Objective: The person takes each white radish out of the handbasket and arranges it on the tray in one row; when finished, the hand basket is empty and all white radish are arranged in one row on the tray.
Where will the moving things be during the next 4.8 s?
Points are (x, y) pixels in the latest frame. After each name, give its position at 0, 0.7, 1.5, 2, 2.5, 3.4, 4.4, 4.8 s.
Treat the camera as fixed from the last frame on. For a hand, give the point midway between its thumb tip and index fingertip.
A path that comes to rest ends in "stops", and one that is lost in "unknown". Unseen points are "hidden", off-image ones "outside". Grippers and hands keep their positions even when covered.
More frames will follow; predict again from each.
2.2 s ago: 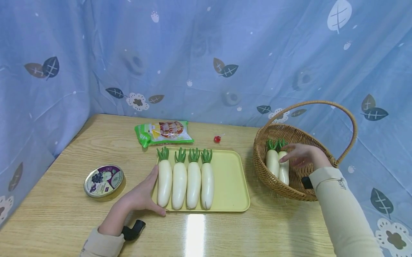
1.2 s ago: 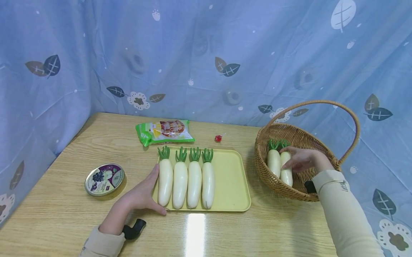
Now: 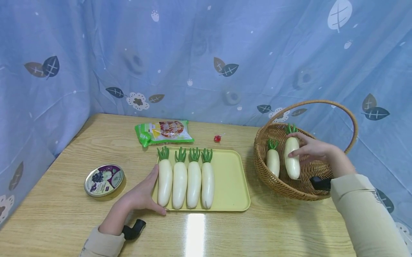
white radish with green leaves: (293, 155) (297, 153) (291, 163) (275, 171) (259, 178) (237, 182) (223, 183) (221, 184)
right hand: (291, 146) (295, 143) (287, 151) (272, 158) (255, 166) (235, 171) (221, 174) (219, 174)

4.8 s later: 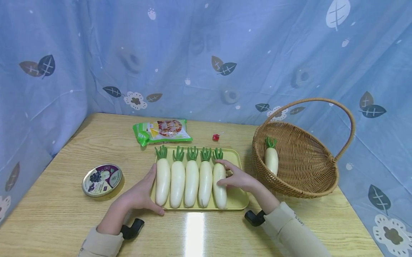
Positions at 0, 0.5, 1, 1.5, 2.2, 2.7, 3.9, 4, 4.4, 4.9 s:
right hand: (217, 173) (216, 170) (217, 171) (217, 172) (220, 170) (226, 167) (244, 157) (247, 156) (259, 147) (270, 141)

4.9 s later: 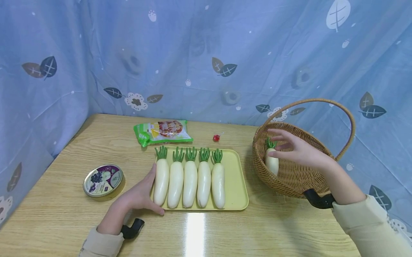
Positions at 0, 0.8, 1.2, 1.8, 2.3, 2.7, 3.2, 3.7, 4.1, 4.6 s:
white radish with green leaves: (272, 161) (272, 161) (272, 161) (272, 161) (271, 160) (271, 160) (271, 160) (272, 159) (273, 157) (276, 153)
right hand: (271, 141) (276, 135) (275, 138) (272, 145) (271, 152) (269, 154) (269, 155) (270, 153) (271, 151) (276, 143)

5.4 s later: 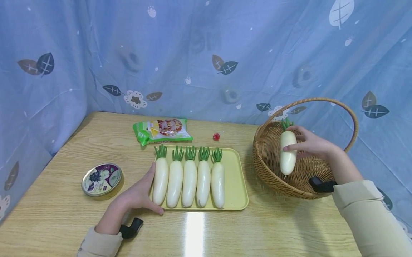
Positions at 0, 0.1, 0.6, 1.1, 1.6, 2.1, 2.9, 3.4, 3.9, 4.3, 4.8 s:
white radish with green leaves: (288, 150) (289, 151) (288, 157) (284, 166) (275, 172) (262, 176) (244, 180) (238, 182) (233, 181) stops
right hand: (288, 138) (289, 139) (288, 145) (283, 154) (273, 159) (260, 163) (241, 168) (235, 170) (231, 170) (229, 170) (227, 170)

